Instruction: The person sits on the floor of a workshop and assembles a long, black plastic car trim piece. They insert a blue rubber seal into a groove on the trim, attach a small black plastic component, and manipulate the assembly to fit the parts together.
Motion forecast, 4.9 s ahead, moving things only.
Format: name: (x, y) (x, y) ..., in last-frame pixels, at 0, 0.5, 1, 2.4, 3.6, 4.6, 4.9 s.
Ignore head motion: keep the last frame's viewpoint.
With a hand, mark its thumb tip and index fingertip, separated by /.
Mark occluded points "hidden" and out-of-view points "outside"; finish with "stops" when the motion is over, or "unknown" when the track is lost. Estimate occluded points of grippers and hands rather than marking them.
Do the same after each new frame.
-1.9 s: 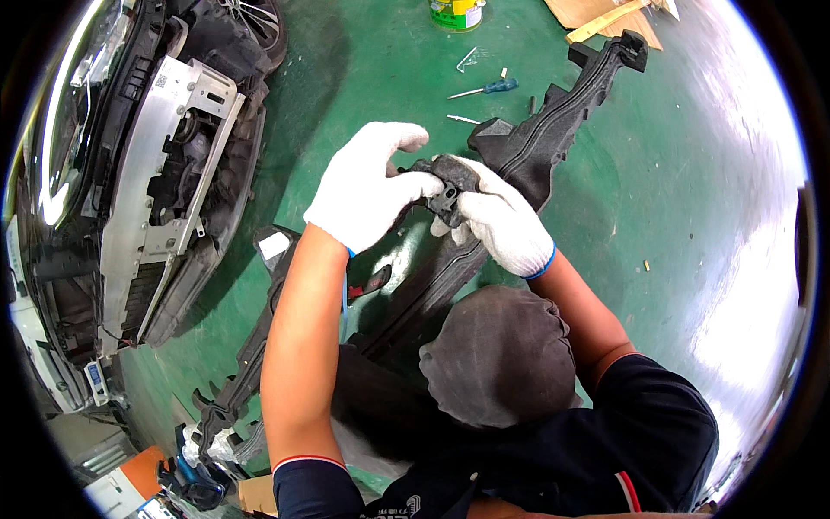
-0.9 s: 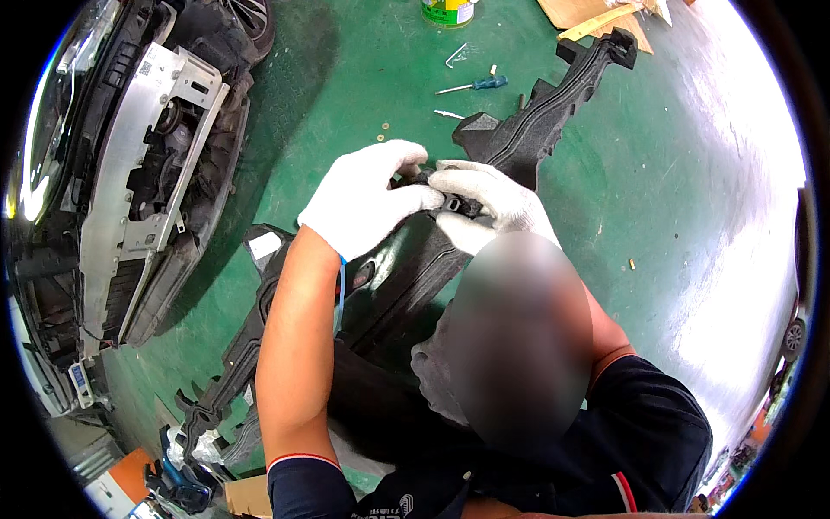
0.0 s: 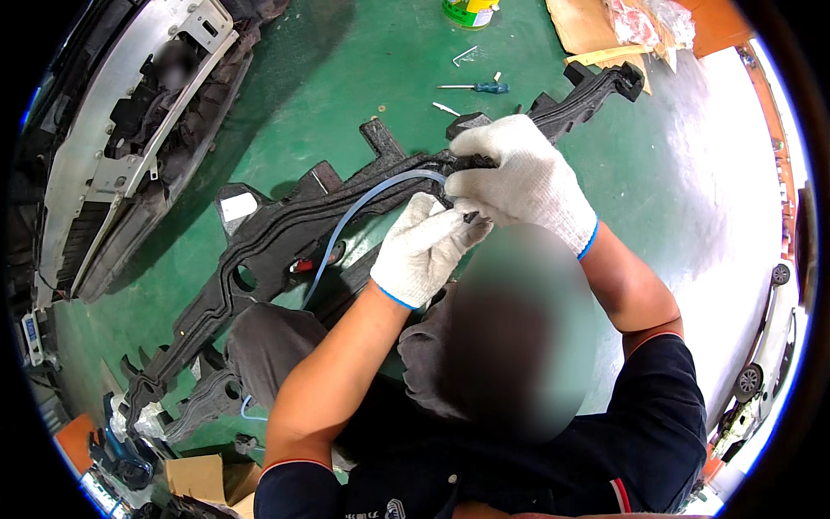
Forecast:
small black plastic connector: (450, 193) (448, 196) (446, 198) hidden (460, 208) (465, 207) (465, 204)
left hand: (447, 214)/(455, 188) (461, 214)/(448, 212) (464, 219)/(459, 213) (451, 221)/(457, 203) (453, 232)/(426, 232) (468, 238)/(439, 229) (457, 234)/(431, 228)
right hand: (471, 195)/(459, 179) (483, 214)/(475, 200) (485, 212)/(482, 202) (455, 220)/(454, 209) (484, 201)/(472, 144) (477, 217)/(471, 180) (466, 222)/(474, 175)

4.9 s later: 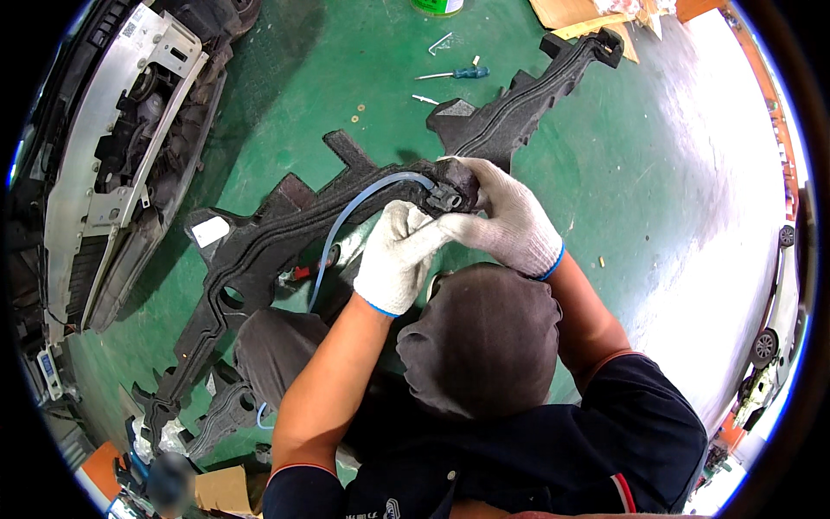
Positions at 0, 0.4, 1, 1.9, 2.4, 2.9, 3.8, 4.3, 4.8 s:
long black trim piece with white label: (244, 257) (240, 258) (245, 255) (238, 271) (240, 280) (228, 298) (238, 293) stops
blue rubber seal tube: (328, 240) (325, 239) (329, 239) (277, 403) (275, 408) (337, 262) (338, 274) stops
small black plastic connector: (445, 197) (439, 197) (441, 198) hidden hidden (457, 211) (466, 240) (473, 242) (474, 239)
left hand: (439, 229)/(414, 225) (438, 229)/(417, 218) (415, 203)/(430, 207) (437, 178)/(430, 149) (447, 189)/(426, 170) (367, 232)/(321, 156) (371, 244)/(358, 204) (381, 250)/(362, 214) (372, 251)/(365, 211)
right hand: (445, 216)/(451, 166) (449, 207)/(444, 168) (442, 211)/(442, 171) (473, 177)/(446, 133) (471, 163)/(440, 141) (438, 187)/(416, 174) (440, 217)/(419, 196) (412, 232)/(430, 206) (418, 231)/(437, 205)

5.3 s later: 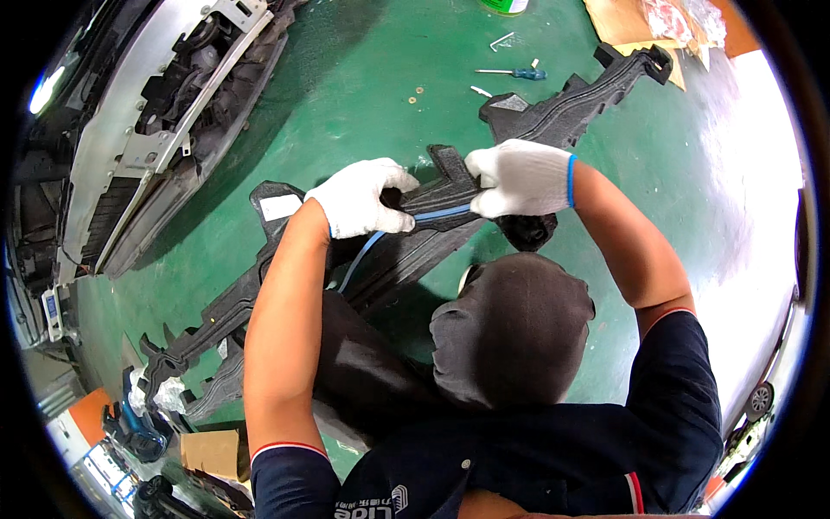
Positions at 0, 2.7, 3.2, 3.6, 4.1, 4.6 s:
long black trim piece with white label: (271, 253) (276, 126) (278, 131) (288, 119) (304, 111) (315, 99)
blue rubber seal tube: (367, 245) (315, 127) (284, 158) (298, 151) (303, 154) (315, 139)
small black plastic connector: (529, 231) hidden (615, 6) (638, 36) (659, 32) (668, 35)
left hand: (406, 227)/(410, 186) (302, 185)/(208, 136) (280, 178)/(194, 136) (293, 180)/(200, 136) (300, 166)/(217, 110) (307, 160)/(297, 147)

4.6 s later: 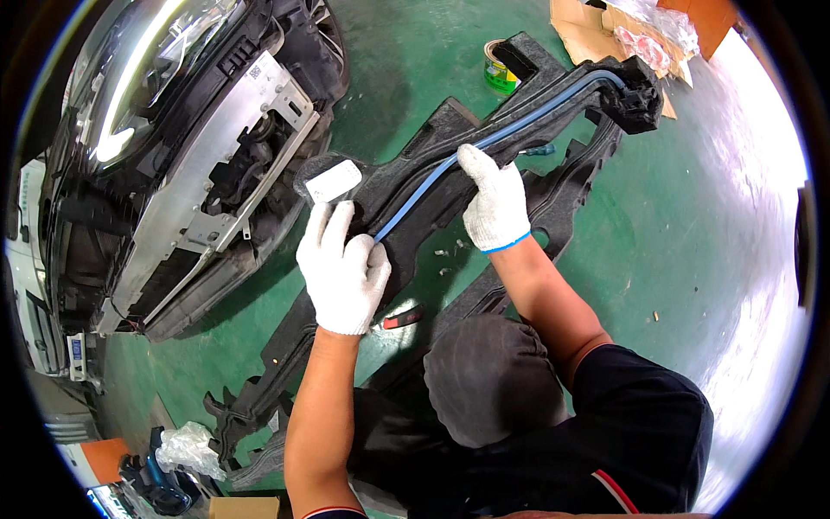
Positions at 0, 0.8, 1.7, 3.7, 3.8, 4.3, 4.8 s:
long black trim piece with white label: (379, 201) (394, 204) (370, 213) (377, 205) (377, 205) (380, 210) (361, 211)
blue rubber seal tube: (381, 234) (414, 231) (378, 228) (383, 220) (383, 222) (394, 224) (371, 240)
small black plastic connector: (635, 101) (632, 108) (646, 128) (601, 118) (603, 117) (618, 121) (632, 95)
left hand: (374, 250)/(368, 240) (383, 252)/(369, 241) (376, 237)/(276, 198) (366, 233)/(278, 219) (364, 234)/(279, 220) (382, 233)/(303, 213) (374, 255)/(281, 218)
right hand: (459, 154)/(465, 141) (455, 161)/(462, 142) (461, 174)/(472, 153) (488, 146)/(503, 131) (497, 141)/(511, 124) (546, 117)/(540, 110) (422, 183)/(417, 175)

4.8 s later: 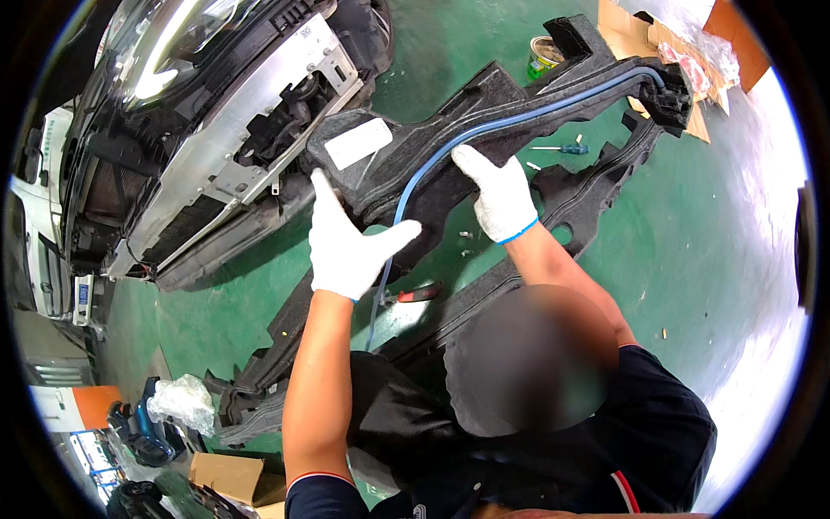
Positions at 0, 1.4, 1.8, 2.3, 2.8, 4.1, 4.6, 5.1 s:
long black trim piece with white label: (396, 175) (425, 175) (412, 171) (404, 176) (402, 169) (401, 168) (385, 166) (380, 162)
blue rubber seal tube: (401, 205) (451, 181) (404, 196) (388, 209) (376, 219) (408, 186) (362, 218) (356, 213)
small black plastic connector: (667, 100) (649, 116) (668, 101) (692, 100) (691, 89) (675, 91) (677, 62) (680, 52)
left hand: (402, 220)/(315, 173) (419, 203)/(383, 176) (398, 218)/(363, 191) (384, 238)/(359, 189) (376, 247)/(350, 216) (399, 194)/(373, 165) (362, 237)/(342, 213) (356, 234)/(336, 208)
right hand: (458, 156)/(454, 150) (437, 192)/(442, 177) (448, 176)/(445, 168) (454, 184)/(446, 176) (462, 168)/(457, 161) (434, 197)/(434, 179) (433, 182)/(441, 175) (431, 180)/(453, 159)

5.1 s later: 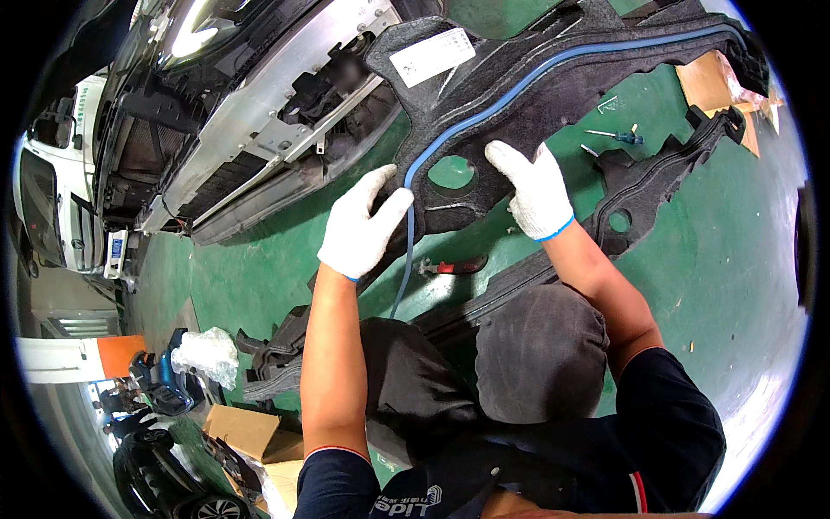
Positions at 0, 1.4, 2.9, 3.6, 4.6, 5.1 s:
long black trim piece with white label: (438, 126) (435, 93) (361, 98) (401, 90) (342, 326) (319, 343)
blue rubber seal tube: (410, 176) (438, 155) (349, 187) (386, 204) (283, 349) (276, 364)
left hand: (409, 198)/(388, 169) (396, 213)/(348, 136) (438, 269)/(431, 258) (307, 309)/(317, 268) (167, 377)/(171, 351) (183, 387)/(184, 378)
right hand: (491, 150)/(514, 131) (582, 109)/(553, 64) (394, 166)/(392, 163) (426, 195)/(430, 228) (371, 320)/(360, 270) (358, 308)/(355, 269)

